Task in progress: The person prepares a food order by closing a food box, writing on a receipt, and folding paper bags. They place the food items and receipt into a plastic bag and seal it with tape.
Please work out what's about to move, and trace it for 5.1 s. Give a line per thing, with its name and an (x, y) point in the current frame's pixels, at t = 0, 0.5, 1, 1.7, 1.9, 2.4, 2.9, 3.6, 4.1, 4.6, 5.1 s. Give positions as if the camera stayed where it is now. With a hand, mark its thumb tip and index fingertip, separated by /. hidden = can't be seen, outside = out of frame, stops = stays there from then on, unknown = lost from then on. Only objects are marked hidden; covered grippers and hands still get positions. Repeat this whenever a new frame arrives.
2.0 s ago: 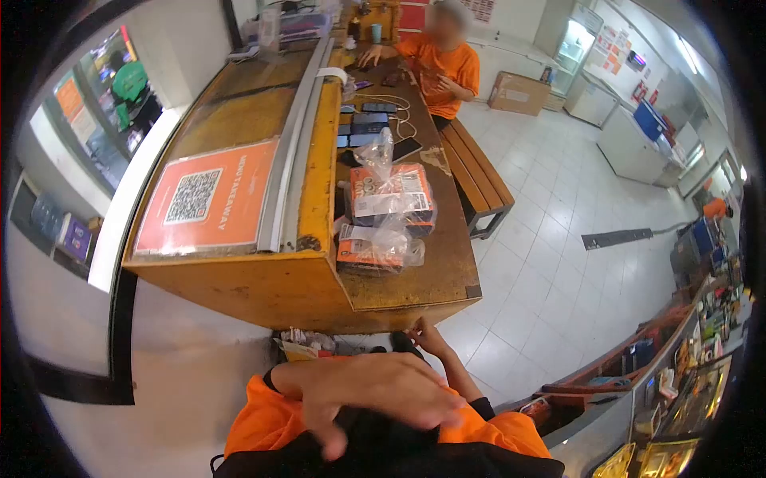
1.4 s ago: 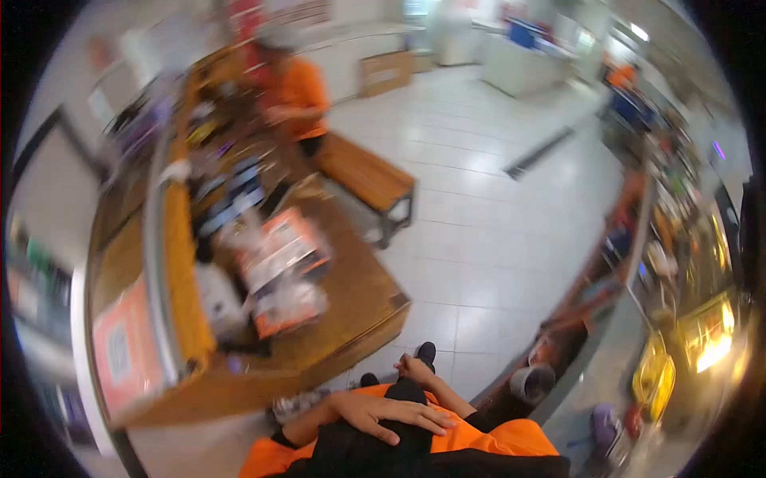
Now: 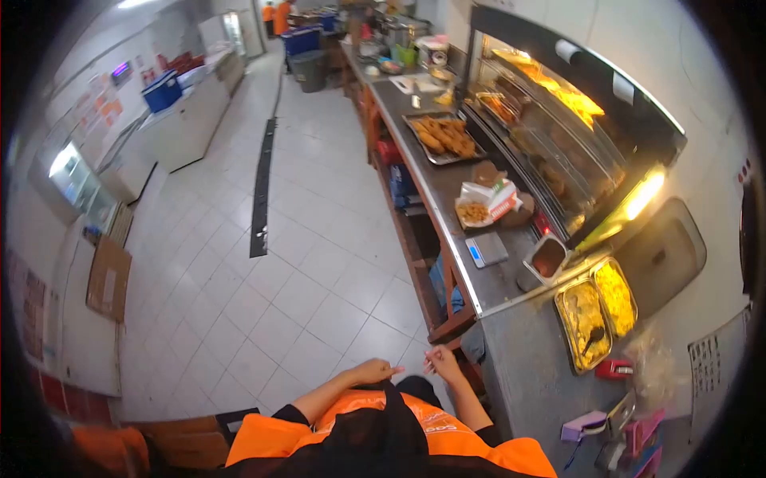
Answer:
white and orange printed food box: (485, 204) (485, 204) (482, 206) (473, 194) (470, 193) (471, 196) (477, 186) (471, 203) (484, 190) (498, 273) (543, 356)
left hand: (404, 366)/(387, 377) (442, 266)/(435, 272) (456, 195)/(451, 194) (479, 201)/(501, 202) (470, 201)/(487, 203) (461, 206)/(469, 209) (454, 203)/(456, 195) (470, 202)/(465, 212) (485, 190)/(484, 194) (498, 283)/(492, 283) (538, 355)/(532, 352)
right hand: (427, 350)/(430, 353) (493, 268)/(487, 269) (486, 232)/(484, 230) (480, 227)/(483, 215) (467, 225)/(467, 213) (463, 228)/(468, 218) (468, 221)/(480, 217) (479, 210)/(485, 219) (491, 202)/(491, 208) (529, 349)/(526, 349) (585, 436)/(579, 435)

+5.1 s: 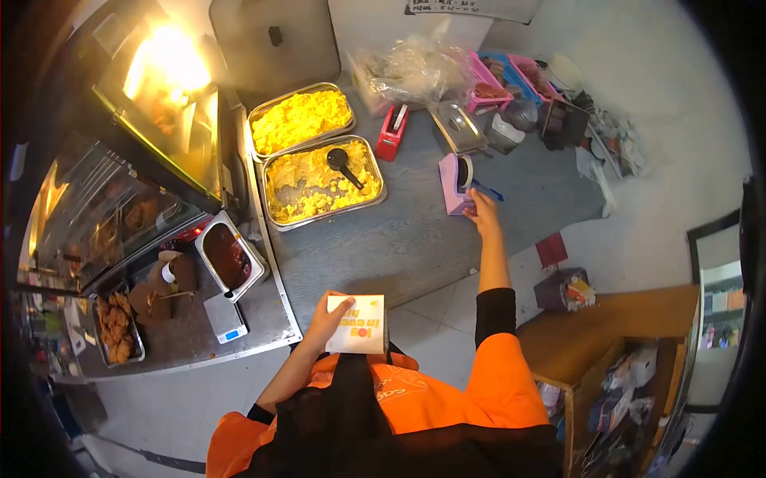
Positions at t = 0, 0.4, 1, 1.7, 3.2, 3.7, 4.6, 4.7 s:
white and orange printed food box: (357, 324) (361, 292) (375, 323) (394, 298) (416, 194) stops
white paper receipt: (168, 272) (168, 272) (168, 272) (168, 272) (144, 306) (112, 325) (140, 314) (136, 314)
brown paper box of green-sauced chicken: (175, 276) (175, 276) (175, 276) (175, 276) (175, 276) (184, 265) (380, 224) (380, 224)
left hand: (352, 298)/(346, 299) (354, 260)/(354, 264) (395, 315)/(387, 295) (383, 285)/(377, 279) (131, 327)/(120, 306) (104, 360)/(84, 332) (130, 355)/(106, 320) (129, 357)/(104, 323)
right hand: (473, 188)/(468, 192) (452, 213)/(447, 216) (397, 306)/(405, 310) (412, 297)/(401, 311) (155, 286)/(161, 275) (187, 276)/(193, 270) (371, 272)/(381, 270) (326, 286)/(331, 283)

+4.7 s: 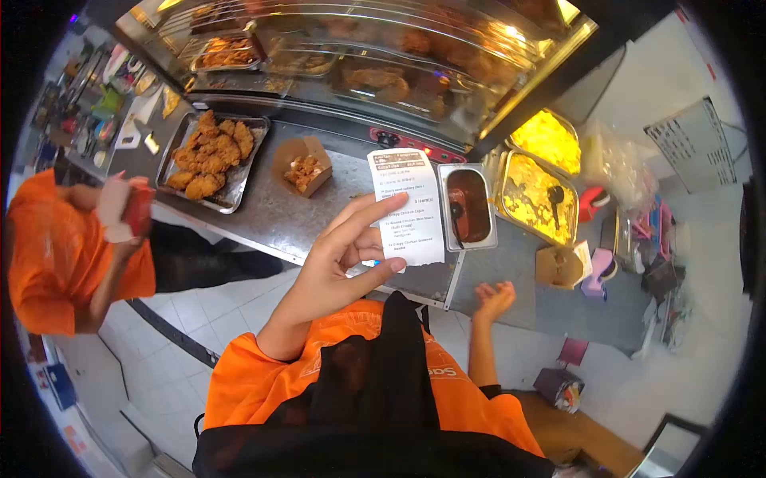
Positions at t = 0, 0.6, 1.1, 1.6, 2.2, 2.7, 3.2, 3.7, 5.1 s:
white paper receipt: (407, 208) (363, 278) (294, 229) (352, 227) (471, 246) (596, 273) (561, 316) (564, 308) (561, 309)
brown paper box of orange fried chicken: (302, 167) (305, 156) (358, 168) (416, 203) (499, 299) (529, 264) stops
blue ballpoint pen: (608, 291) (608, 291) (608, 291) (608, 291) (608, 291) (608, 291) (603, 282) (566, 334) (558, 337)
left hand: (398, 267)/(406, 200) (355, 316)/(364, 274) (300, 271)/(279, 216) (343, 278)/(336, 209) (453, 289)/(475, 229) (582, 293)/(585, 255) (552, 322)/(561, 312) (553, 325)/(563, 298) (547, 327)/(561, 299)
right hand: (508, 285)/(505, 283) (324, 146)/(331, 143) (371, 172)/(377, 175) (400, 209)/(403, 211) (518, 311)/(504, 317) (561, 319)/(558, 313) (603, 290)/(606, 283) (563, 329)/(563, 328) (556, 329)/(555, 327)

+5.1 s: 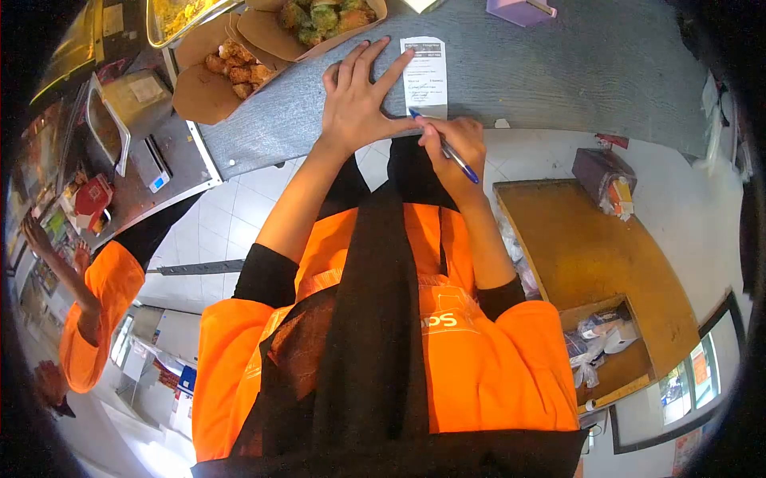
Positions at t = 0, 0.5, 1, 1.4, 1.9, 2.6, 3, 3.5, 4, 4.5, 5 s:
brown paper box of green-sauced chicken: (317, 20) (317, 20) (317, 20) (317, 20) (317, 20) (300, 11) (309, 96) (305, 93) (313, 102) (338, 119) (344, 121)
blue ballpoint pen: (445, 147) (502, 119) (485, 73) (474, 69) (452, 92) (418, 50) stops
left hand: (419, 125)/(414, 56) (426, 130)/(413, 57) (425, 129)/(412, 57) (424, 128)/(412, 56) (423, 126)/(408, 52) (271, 72)/(277, 59) (346, 161)/(279, 107) (308, 117)/(257, 47) (310, 114)/(304, 62) (330, 141)/(297, 83) (334, 138)/(308, 87)
right hand: (429, 129)/(426, 125) (483, 100)/(484, 87) (465, 65)/(472, 43) (462, 66)/(460, 41) (447, 83)/(433, 60) outside (349, 144)/(334, 74) (323, 139)/(327, 103) (356, 122)/(331, 100) (349, 127)/(355, 99) (338, 124)/(347, 100)

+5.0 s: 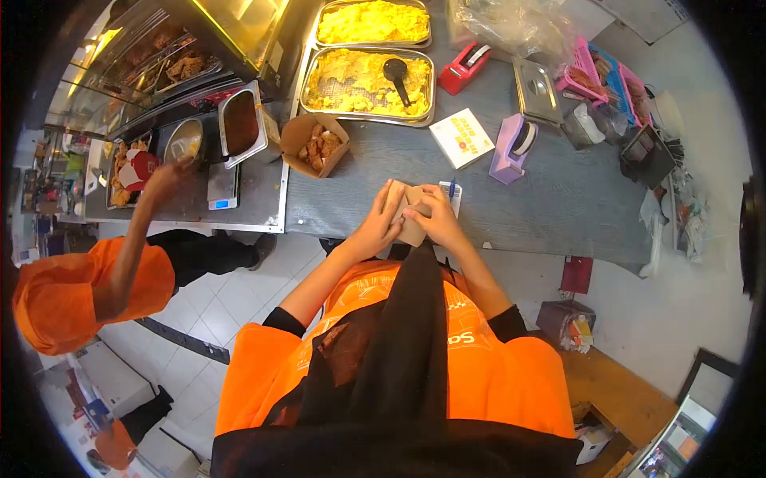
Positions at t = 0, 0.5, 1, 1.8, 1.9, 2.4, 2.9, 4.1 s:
brown paper box of green-sauced chicken: (409, 213) (412, 213) (411, 214) (415, 217) (415, 216) (412, 217) (411, 216) (422, 168)
brown paper box of orange fried chicken: (315, 146) (315, 146) (315, 146) (315, 146) (315, 146) (315, 146) (315, 146) (334, 173)
left hand: (400, 221)/(401, 186) (402, 224)/(410, 190) (400, 208)/(409, 190) (411, 206)/(412, 193) (410, 216)/(413, 193) (398, 222)/(416, 191) (398, 220)/(417, 193) (318, 213)/(326, 190)
right hand: (406, 213)/(412, 204) (409, 218)/(417, 202) (409, 214)/(418, 207) (410, 216)/(418, 209) (412, 214)/(422, 207) (408, 220)/(416, 210) (410, 214)/(417, 208) (313, 210)/(331, 178)

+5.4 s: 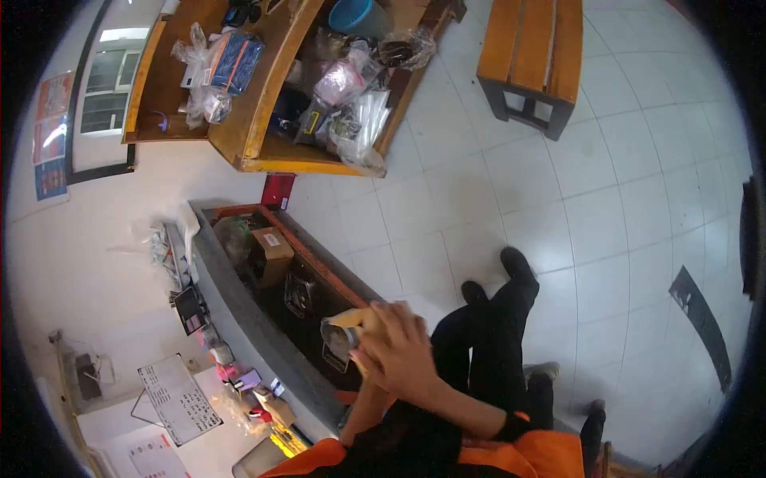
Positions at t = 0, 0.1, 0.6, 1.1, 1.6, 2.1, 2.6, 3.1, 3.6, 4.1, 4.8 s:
brown paper box of orange fried chicken: (365, 332) (422, 322) (448, 305) (429, 313) (439, 330) (425, 197) (383, 54) (390, 56) (403, 75) (403, 83) (407, 87)
clear plastic bag of sauce packets: (389, 54) (389, 54) (389, 54) (389, 54) (389, 54) (389, 54) (389, 54) (389, 54) (365, 64) (363, 69) (373, 69)
left hand: (356, 340)/(371, 319) (391, 324)/(407, 307) (418, 301)/(440, 293) (386, 305)/(414, 283) (395, 337)/(429, 289) (414, 196)/(424, 197) (380, 45)/(395, 54) (366, 53)/(350, 37) (356, 71)/(337, 73) (348, 72)/(333, 59) (353, 79)/(351, 80)
right hand: (358, 357)/(364, 336) (404, 361)/(407, 337) (456, 307)/(453, 287) (430, 335)/(434, 313) (453, 354)/(445, 334) (442, 190)/(429, 175) (389, 55)/(386, 53) (390, 57)/(392, 56) (404, 76)/(406, 74) (403, 84)/(405, 82) (408, 89)/(410, 86)

